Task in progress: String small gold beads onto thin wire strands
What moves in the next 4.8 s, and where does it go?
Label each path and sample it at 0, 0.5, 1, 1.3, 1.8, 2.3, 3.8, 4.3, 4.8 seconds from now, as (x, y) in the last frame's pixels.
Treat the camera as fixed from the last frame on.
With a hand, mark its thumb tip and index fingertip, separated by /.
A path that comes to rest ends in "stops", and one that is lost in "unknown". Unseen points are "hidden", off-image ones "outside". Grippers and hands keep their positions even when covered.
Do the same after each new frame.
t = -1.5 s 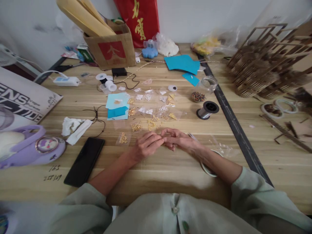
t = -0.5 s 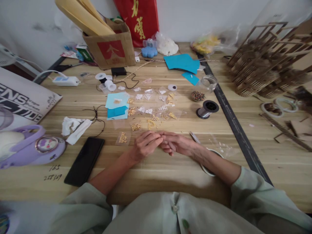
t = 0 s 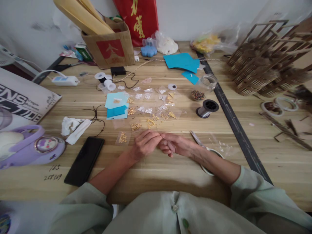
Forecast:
left hand: (160, 139)/(162, 140) (161, 141)/(164, 141) (160, 139)/(163, 141) (160, 135)/(160, 137) (158, 133)/(156, 133) stops
right hand: (161, 135)/(165, 144) (161, 137)/(162, 141) (161, 135)/(163, 141) (162, 131)/(159, 133) (164, 134)/(164, 128) (161, 144)/(156, 140) (161, 139)/(160, 141) (159, 145)/(161, 142) (162, 137)/(162, 141)

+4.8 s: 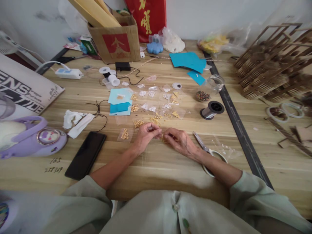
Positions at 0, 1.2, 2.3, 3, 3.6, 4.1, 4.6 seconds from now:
right hand: (166, 136)/(165, 140) (165, 138)/(164, 138) (167, 136)/(164, 136) (167, 134)/(166, 136) (168, 134)/(167, 135) (168, 134)/(165, 134) (167, 135)/(165, 137)

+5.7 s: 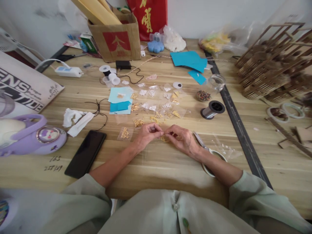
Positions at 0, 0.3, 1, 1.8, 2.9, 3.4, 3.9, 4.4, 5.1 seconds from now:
left hand: (166, 134)/(162, 133) (164, 131)/(161, 131) (164, 133)/(163, 134) (162, 136)/(163, 138) (165, 137)/(166, 140) (165, 140)/(170, 143) (165, 141)/(170, 141) (164, 140)/(169, 140) (166, 137)/(169, 139)

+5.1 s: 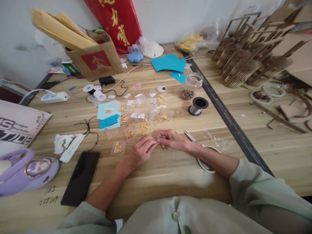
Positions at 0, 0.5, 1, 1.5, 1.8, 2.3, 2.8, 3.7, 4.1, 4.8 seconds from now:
left hand: (156, 145)/(158, 146) (154, 141)/(154, 143) (156, 140)/(154, 143) (155, 139)/(154, 141) (156, 139)/(154, 142) (154, 140)/(153, 141) (155, 143)/(155, 143) (154, 140)/(152, 142) (154, 139)/(153, 142) (152, 137)/(152, 138)

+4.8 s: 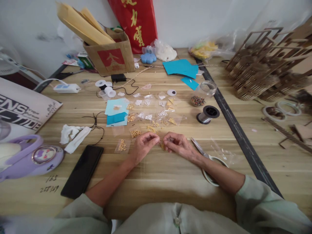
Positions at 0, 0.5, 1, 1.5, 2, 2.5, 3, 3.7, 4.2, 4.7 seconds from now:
right hand: (164, 143)/(164, 145) (164, 143)/(164, 146) (164, 143)/(164, 144) (165, 145)/(163, 142) (166, 144)/(164, 146) (167, 144)/(166, 146) (166, 143)/(165, 146) (164, 145)/(163, 138) (163, 143)/(164, 143) (166, 144)/(164, 145)

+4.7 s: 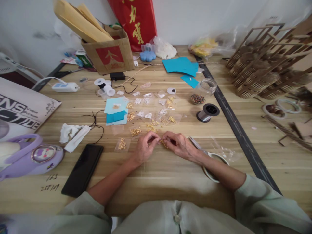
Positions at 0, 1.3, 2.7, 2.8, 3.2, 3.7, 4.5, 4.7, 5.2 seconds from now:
right hand: (165, 142)/(163, 143) (164, 144)/(163, 145) (163, 140)/(164, 142) (164, 140)/(164, 141) (163, 142)/(162, 142) (163, 142)/(163, 145) (164, 142)/(164, 143) (164, 140)/(165, 142) (164, 141)/(159, 136)

